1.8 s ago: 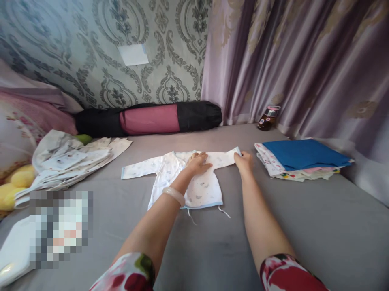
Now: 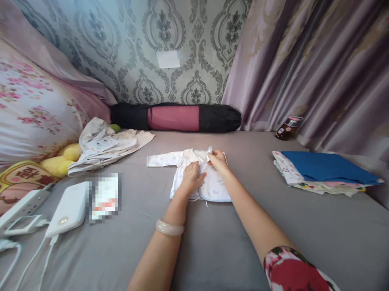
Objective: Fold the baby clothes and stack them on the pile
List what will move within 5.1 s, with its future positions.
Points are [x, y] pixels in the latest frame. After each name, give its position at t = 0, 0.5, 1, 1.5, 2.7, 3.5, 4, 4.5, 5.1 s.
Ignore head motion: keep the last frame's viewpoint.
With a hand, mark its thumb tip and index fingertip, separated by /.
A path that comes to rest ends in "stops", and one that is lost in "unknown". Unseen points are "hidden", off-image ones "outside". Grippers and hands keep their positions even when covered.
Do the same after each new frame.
left hand: [204, 174]/[200, 162] [202, 174]/[198, 159] [201, 176]/[198, 158] [204, 174]/[204, 161] [206, 176]/[205, 166] [187, 165]/[189, 157] [157, 160]/[161, 159] [141, 167]/[143, 164] [156, 161]/[155, 159]
right hand: [208, 153]/[209, 153] [202, 162]/[198, 163] unknown

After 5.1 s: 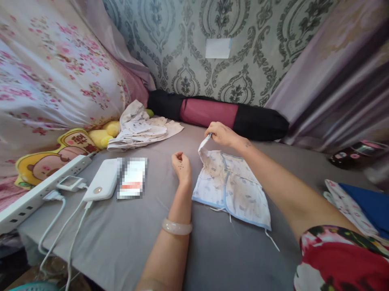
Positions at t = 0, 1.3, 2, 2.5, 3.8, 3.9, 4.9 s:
left hand: [183, 156]/[182, 153] [208, 168]/[213, 162] [210, 168]/[213, 163] [214, 173]/[218, 169] [206, 166]/[211, 160] [207, 167]/[213, 161] [212, 170]/[216, 164]
right hand: [213, 134]/[205, 137] [245, 160]/[235, 161] [244, 170]/[236, 169] [219, 169]/[215, 160] [213, 159]/[213, 151] [215, 159]/[214, 152] [234, 160]/[237, 156]

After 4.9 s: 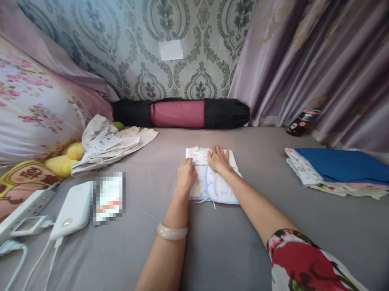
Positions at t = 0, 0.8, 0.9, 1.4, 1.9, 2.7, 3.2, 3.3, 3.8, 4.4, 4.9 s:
white baby shirt with blue trim: [210, 175] [210, 175] [210, 175] [210, 175] [210, 175] [212, 176] [213, 177] [213, 176] [212, 165] [212, 158] [210, 158]
left hand: [192, 166]/[195, 160] [197, 168]/[195, 163] [197, 168]/[196, 163] [200, 173]/[196, 163] [207, 189]/[206, 176] [184, 187]/[179, 178] [185, 195]/[187, 183] [181, 196]/[186, 181] [186, 167]/[187, 167] [187, 154]/[188, 154] [186, 151]/[185, 155]
right hand: [210, 151]/[213, 147] [206, 174]/[206, 162] [206, 174]/[206, 163] [213, 179]/[211, 166] [220, 191]/[216, 176] [244, 185]/[242, 179] [254, 195]/[239, 188] [252, 194]/[240, 186] [242, 171]/[235, 170] [234, 155]/[231, 156] [233, 152]/[233, 154]

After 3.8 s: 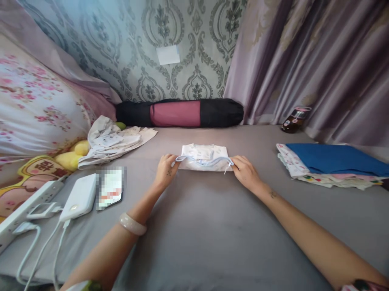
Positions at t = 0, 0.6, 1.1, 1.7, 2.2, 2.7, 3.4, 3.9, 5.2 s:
left hand: [180, 160]/[181, 161] [183, 150]/[184, 150] [182, 147]/[182, 151] [180, 156]/[176, 161] [182, 162]/[180, 161] [182, 161]/[178, 163] [198, 150]/[200, 147] [201, 152]/[201, 148] [191, 148]/[185, 143]
right hand: [232, 163]/[227, 163] [226, 151]/[225, 151] [227, 148]/[227, 150] [229, 164]/[232, 166] [230, 166]/[231, 164] [232, 164]/[234, 166] [210, 150]/[206, 146] [204, 153]/[203, 148] [217, 148]/[221, 143]

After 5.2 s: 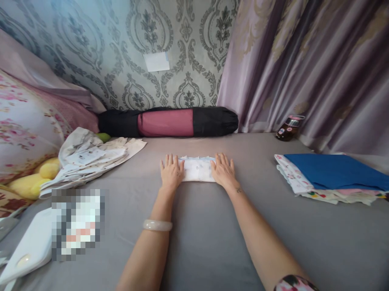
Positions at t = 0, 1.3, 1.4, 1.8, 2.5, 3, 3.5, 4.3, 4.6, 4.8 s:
right hand: [212, 162]/[216, 155] [201, 167]/[201, 161] [201, 167]/[201, 160] [193, 166]/[193, 160] [186, 167]/[185, 161] [191, 166]/[190, 158] [196, 167]/[197, 160] [208, 166]/[209, 158] [215, 161]/[209, 159] [215, 161]/[212, 157]

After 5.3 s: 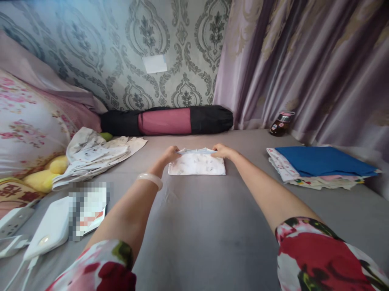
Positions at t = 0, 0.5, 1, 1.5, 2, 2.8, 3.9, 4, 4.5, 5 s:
white baby shirt with blue trim: [197, 162] [200, 161] [203, 193] [201, 197] [201, 194] stops
left hand: [179, 156]/[179, 154] [177, 155]/[181, 152] [172, 191]/[181, 186] [168, 209]/[181, 198] [168, 207]/[181, 199] [196, 184]/[195, 175] [184, 184]/[180, 175] [183, 184]/[180, 175] [197, 186]/[191, 176] [196, 185]/[191, 176]
right hand: [213, 156]/[211, 155] [224, 155]/[220, 151] [232, 191]/[219, 183] [237, 203]/[220, 196] [239, 208]/[222, 199] [199, 187]/[196, 175] [219, 185]/[221, 174] [219, 185]/[222, 174] [208, 186]/[211, 175] [208, 185]/[211, 175]

